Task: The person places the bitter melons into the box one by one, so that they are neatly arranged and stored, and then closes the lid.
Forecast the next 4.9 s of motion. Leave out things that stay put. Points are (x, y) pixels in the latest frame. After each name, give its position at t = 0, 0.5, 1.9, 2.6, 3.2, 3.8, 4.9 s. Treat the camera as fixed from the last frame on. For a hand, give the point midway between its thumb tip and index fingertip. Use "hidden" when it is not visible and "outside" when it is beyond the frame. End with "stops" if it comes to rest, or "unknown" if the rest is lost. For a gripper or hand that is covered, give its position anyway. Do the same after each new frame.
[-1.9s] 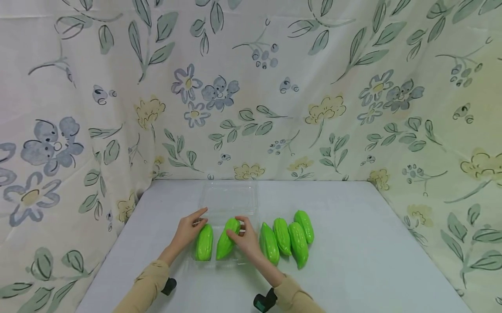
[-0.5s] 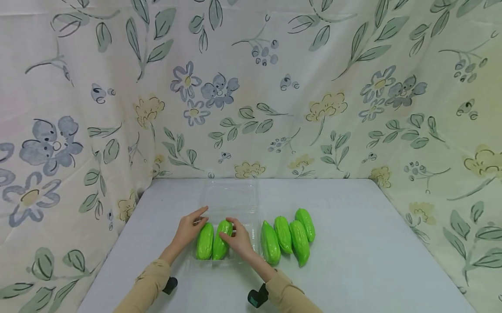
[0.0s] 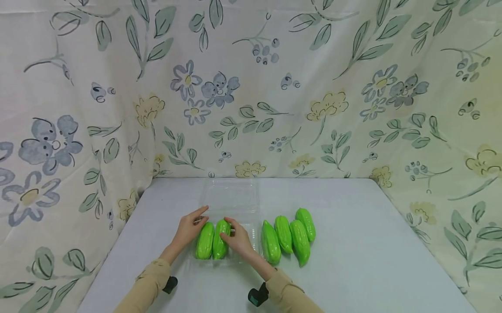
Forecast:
right hand: (221, 228) (221, 228) (221, 228) (226, 225) (227, 223) (231, 221) (248, 215)

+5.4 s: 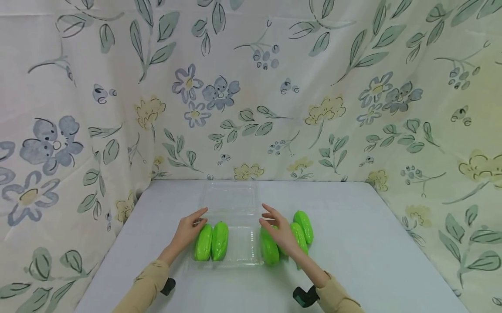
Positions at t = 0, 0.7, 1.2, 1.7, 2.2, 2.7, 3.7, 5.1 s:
right hand: (260, 213) (280, 210) (295, 208) (307, 207) (306, 211) (302, 215) (298, 217) (306, 218)

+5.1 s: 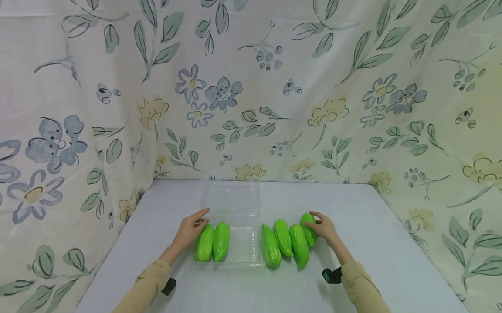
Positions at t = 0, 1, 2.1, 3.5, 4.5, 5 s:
green bitter melon: (309, 230) (314, 228) (309, 224) (297, 225) (282, 230) (274, 232)
right hand: (308, 219) (314, 217) (312, 213) (300, 213) (285, 218) (275, 219)

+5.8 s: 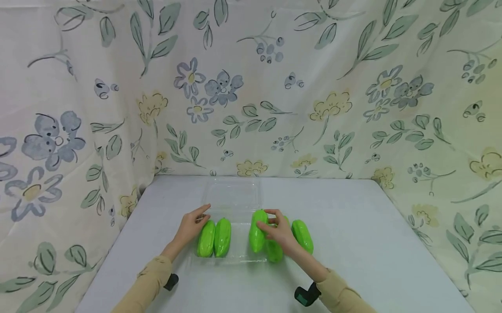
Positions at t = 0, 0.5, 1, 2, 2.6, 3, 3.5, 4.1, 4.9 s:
green bitter melon: (258, 230) (249, 232) (243, 233) (239, 236) stops
right hand: (260, 217) (251, 219) (244, 221) (238, 225) stops

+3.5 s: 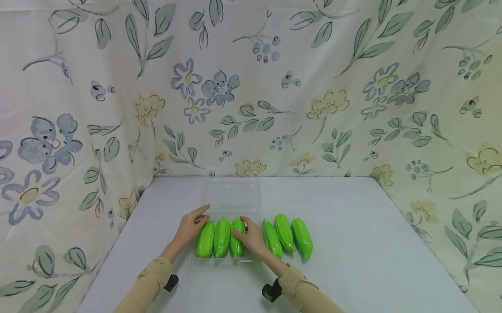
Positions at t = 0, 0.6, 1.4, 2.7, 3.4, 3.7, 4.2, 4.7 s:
right hand: (236, 225) (236, 225) (238, 224) (253, 224) (271, 222) (278, 221) (291, 218) (297, 218)

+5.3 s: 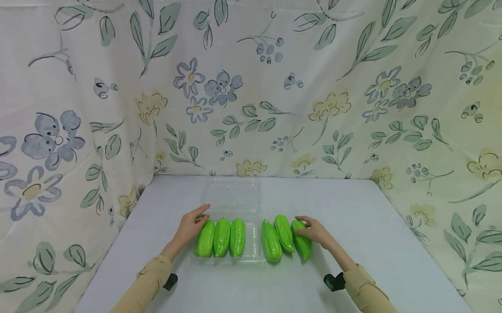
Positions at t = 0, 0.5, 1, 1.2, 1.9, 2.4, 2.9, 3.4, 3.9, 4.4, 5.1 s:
green bitter melon: (302, 239) (302, 240) (302, 239) (302, 239) (302, 239) (302, 240) (302, 240) (303, 239) (308, 233) (310, 223) (305, 219)
right hand: (296, 226) (296, 228) (297, 228) (297, 228) (297, 228) (298, 227) (298, 227) (301, 226) (306, 219) (310, 212) (306, 207)

